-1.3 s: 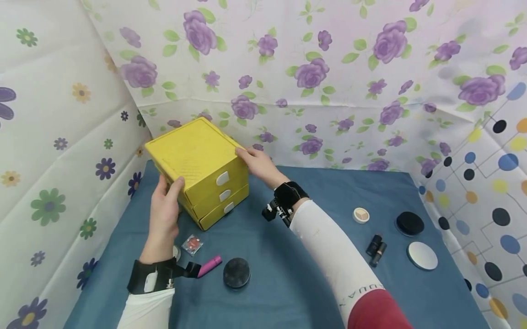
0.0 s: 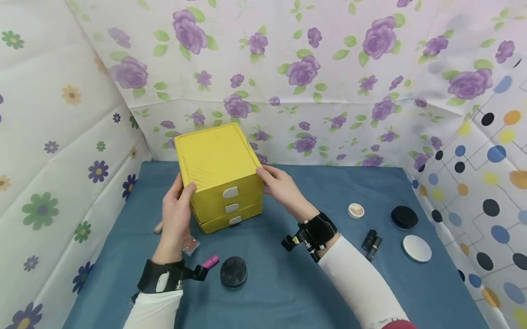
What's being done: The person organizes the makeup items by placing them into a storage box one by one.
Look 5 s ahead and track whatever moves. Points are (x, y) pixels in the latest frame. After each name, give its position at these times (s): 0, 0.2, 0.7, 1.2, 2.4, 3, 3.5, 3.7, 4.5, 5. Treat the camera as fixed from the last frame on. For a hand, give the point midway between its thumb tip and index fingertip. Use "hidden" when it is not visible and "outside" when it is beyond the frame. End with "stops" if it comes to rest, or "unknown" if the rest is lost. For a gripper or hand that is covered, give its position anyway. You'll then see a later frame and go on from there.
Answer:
yellow three-drawer storage box: (220, 177) (230, 177) (251, 176) (268, 175) (294, 167) stops
left hand: (187, 173) (195, 172) (217, 170) (237, 165) (260, 153) (262, 154) (262, 158) stops
right hand: (255, 166) (265, 169) (288, 173) (305, 175) (328, 167) (298, 183) (296, 182) (296, 185) (299, 201) (299, 203)

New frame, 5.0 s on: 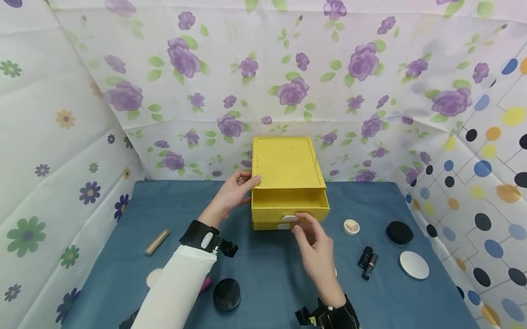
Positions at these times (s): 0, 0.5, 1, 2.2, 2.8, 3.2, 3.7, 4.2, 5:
right hand: (292, 219) (292, 218) (293, 222) (294, 229) (294, 231) (297, 230) (316, 232) (333, 234) (387, 224)

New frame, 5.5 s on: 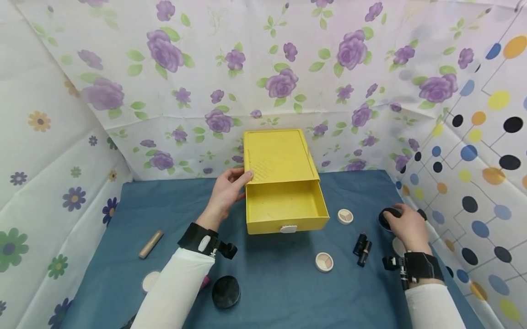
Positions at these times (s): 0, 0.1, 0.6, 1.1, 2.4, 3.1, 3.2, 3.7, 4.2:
round black compact: (390, 218) (390, 219) (390, 220) (389, 218) (387, 218) (378, 208) (377, 207) (371, 204) (362, 201)
right hand: (383, 207) (382, 208) (381, 211) (380, 210) (377, 209) (365, 200) (364, 199) (357, 195) (345, 193)

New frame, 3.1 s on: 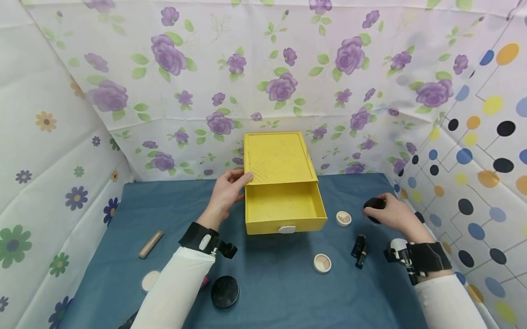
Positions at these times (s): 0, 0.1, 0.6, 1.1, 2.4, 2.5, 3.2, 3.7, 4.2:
round black compact: (375, 209) (374, 208) (367, 204) (357, 200) (294, 200) (291, 200) (273, 206) (264, 209) (261, 212)
right hand: (363, 202) (362, 201) (355, 197) (343, 195) (280, 194) (277, 194) (259, 203) (251, 207) (250, 206)

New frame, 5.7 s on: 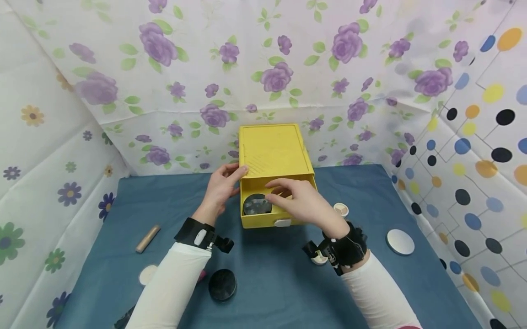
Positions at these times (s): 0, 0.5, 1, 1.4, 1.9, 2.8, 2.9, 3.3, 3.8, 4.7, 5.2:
right hand: (264, 192) (297, 189) (314, 198) (323, 200) (348, 211) (397, 236) (396, 237) (396, 237) (399, 239) (400, 240) (404, 238)

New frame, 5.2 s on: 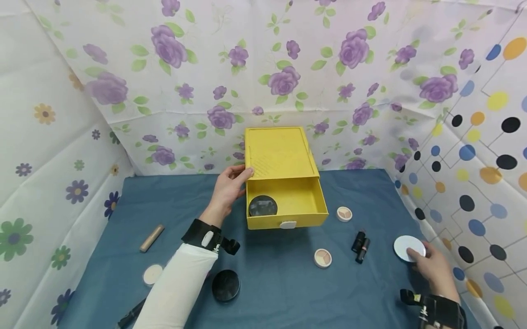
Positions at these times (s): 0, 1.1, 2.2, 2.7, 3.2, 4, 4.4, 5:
round white compact: (409, 249) (390, 228) (354, 202) (328, 191) (309, 196) (300, 205) stops
right hand: (407, 242) (389, 220) (352, 191) (323, 176) (298, 184) (291, 204) (287, 205) (283, 204)

